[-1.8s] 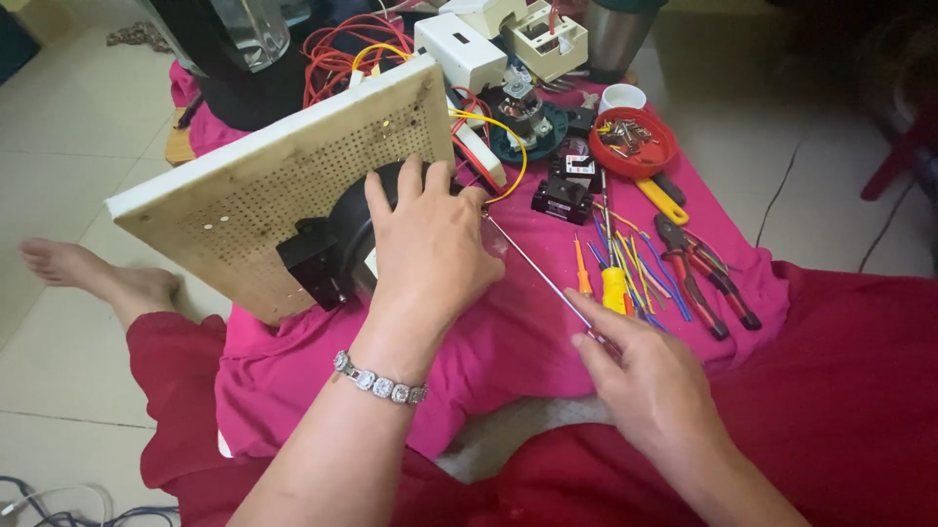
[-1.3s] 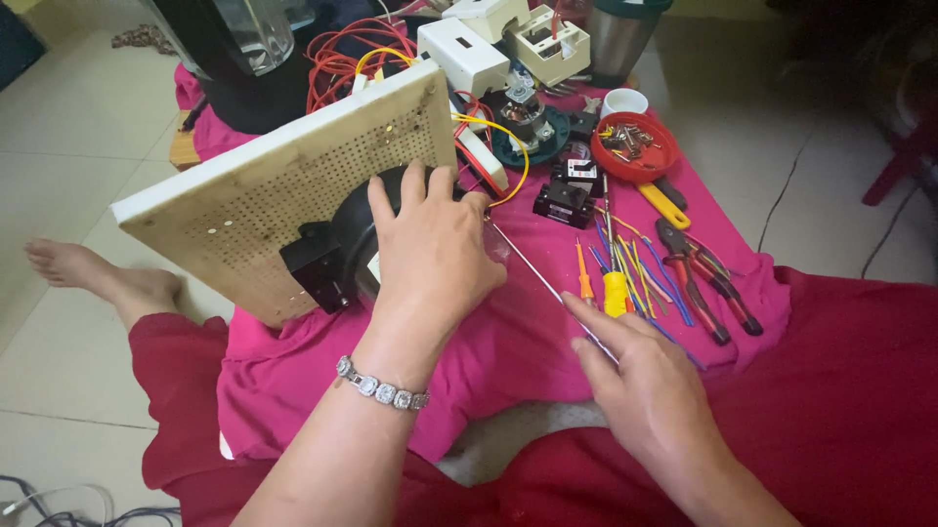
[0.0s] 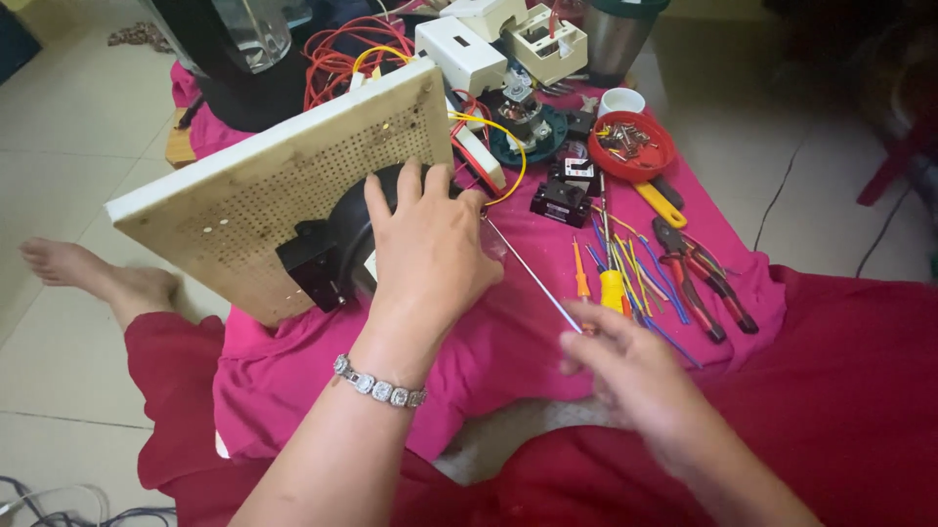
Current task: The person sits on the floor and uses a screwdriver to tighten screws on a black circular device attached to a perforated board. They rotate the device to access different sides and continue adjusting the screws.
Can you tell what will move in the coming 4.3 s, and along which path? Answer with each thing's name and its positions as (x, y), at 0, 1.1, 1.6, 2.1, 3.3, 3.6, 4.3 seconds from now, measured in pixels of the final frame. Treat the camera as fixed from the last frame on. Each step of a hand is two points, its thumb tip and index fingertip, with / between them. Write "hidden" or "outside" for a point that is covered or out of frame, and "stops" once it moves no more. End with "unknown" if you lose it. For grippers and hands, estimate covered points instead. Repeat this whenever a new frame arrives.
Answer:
right hand: (573, 345)/(567, 308) (584, 332)/(558, 320) (568, 340)/(560, 303) (570, 350)/(564, 306) (591, 332)/(565, 315) (598, 332)/(570, 304) (595, 342)/(578, 300)

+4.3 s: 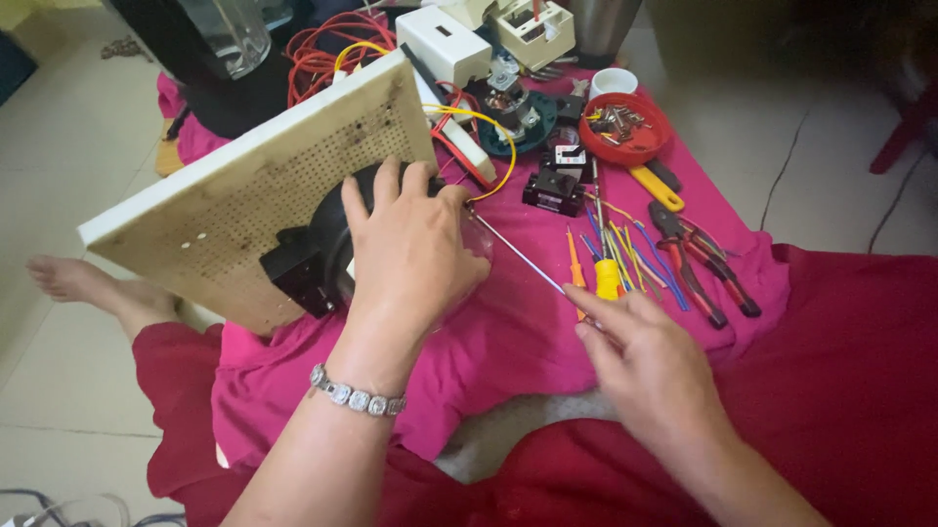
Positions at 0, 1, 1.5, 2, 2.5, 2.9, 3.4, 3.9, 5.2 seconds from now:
left hand: (475, 253)/(457, 200) (479, 257)/(456, 199) (475, 252)/(463, 178) (472, 253)/(460, 180) (480, 252)/(465, 179) (479, 256)/(459, 183) stops
right hand: (589, 336)/(572, 294) (599, 313)/(568, 305) (581, 335)/(568, 288) (583, 334)/(568, 282) (592, 326)/(556, 299) (573, 327)/(562, 296) (579, 333)/(565, 286) (579, 323)/(549, 298) (588, 326)/(558, 300)

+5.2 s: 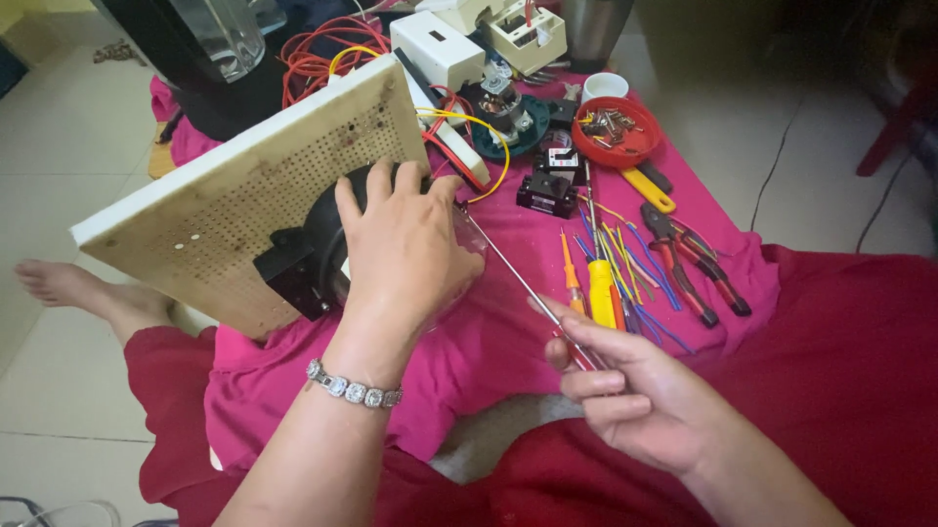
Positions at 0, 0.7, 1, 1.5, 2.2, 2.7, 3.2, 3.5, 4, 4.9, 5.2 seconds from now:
right hand: (579, 328)/(549, 303) (575, 318)/(543, 293) (562, 334)/(550, 294) (579, 314)/(554, 320) (572, 315)/(540, 293) (566, 333)/(550, 287) (576, 315)/(552, 309) (565, 334)/(547, 284) (565, 326)/(532, 294) (558, 336)/(538, 295) (559, 329)/(543, 303)

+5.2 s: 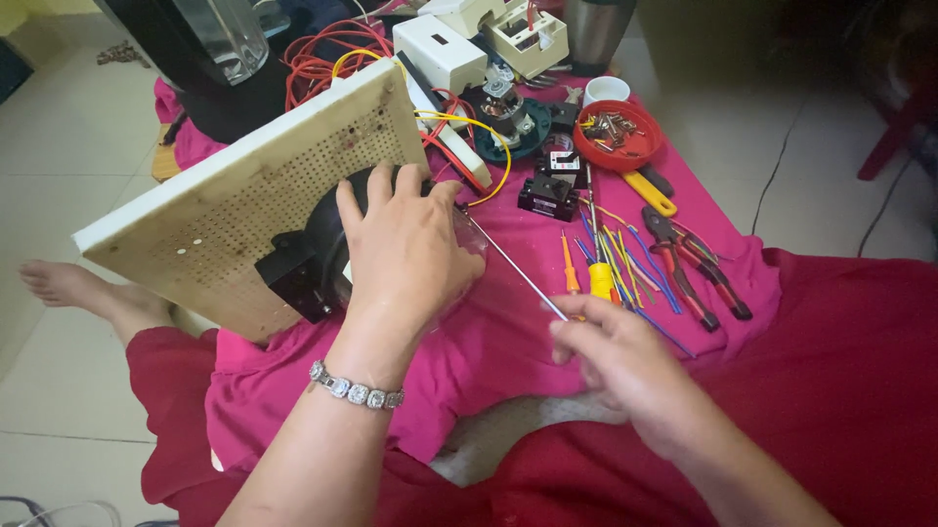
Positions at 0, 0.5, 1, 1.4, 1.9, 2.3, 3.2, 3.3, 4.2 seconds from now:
long screwdriver with red handle: (551, 305) (552, 295) (544, 310) (550, 308) (557, 292) (551, 307) (561, 287) (560, 288) (548, 303)
right hand: (563, 332)/(547, 305) (569, 333)/(552, 291) (576, 326)/(543, 301) (562, 324)/(548, 293) (573, 329)/(554, 284) (587, 317)/(555, 304) (582, 328)/(562, 283) (583, 331)/(567, 284) (580, 311)/(551, 307)

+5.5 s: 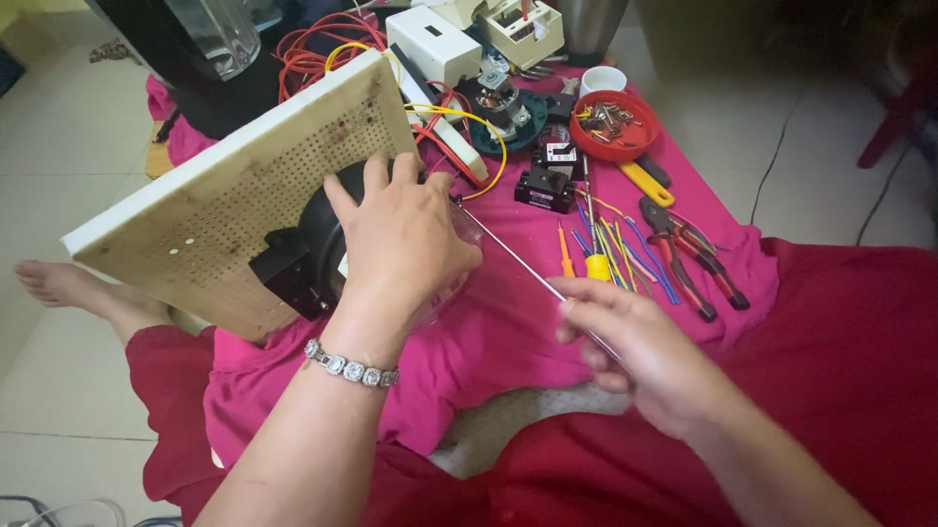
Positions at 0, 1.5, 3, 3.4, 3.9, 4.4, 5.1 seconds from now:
long screwdriver with red handle: (551, 290) (551, 286) (556, 274) (555, 283) (569, 262) (572, 255) (566, 249)
left hand: (471, 255)/(439, 192) (469, 254)/(437, 192) (468, 245)/(425, 156) stops
right hand: (569, 308)/(550, 285) (567, 306)/(550, 286) (569, 313)/(552, 266) (580, 292)/(556, 289) (587, 283)/(566, 271) (587, 297)/(562, 249) (587, 288)/(563, 251)

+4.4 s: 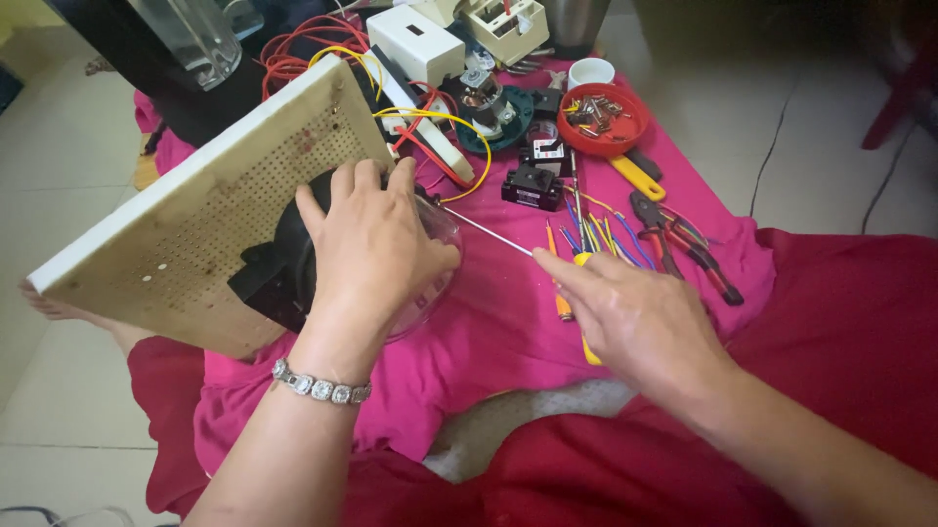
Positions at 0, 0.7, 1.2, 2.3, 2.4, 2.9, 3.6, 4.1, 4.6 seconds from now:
long screwdriver with red handle: (545, 261) (542, 254) (545, 256) (548, 251) (550, 256) (546, 261) (514, 262) (493, 296) (493, 296)
left hand: (449, 248)/(401, 162) (443, 246)/(401, 158) (446, 245)/(402, 161) (444, 244)/(409, 167) (448, 246)/(407, 172) (447, 240)/(412, 176) (452, 239)/(418, 186) stops
right hand: (571, 300)/(544, 251) (573, 290)/(548, 251) (569, 285)/(546, 254) (584, 284)/(555, 247) (570, 290)/(561, 248) (569, 268)/(569, 307) (527, 276)/(531, 254) (449, 201)/(454, 224) (436, 201)/(443, 215)

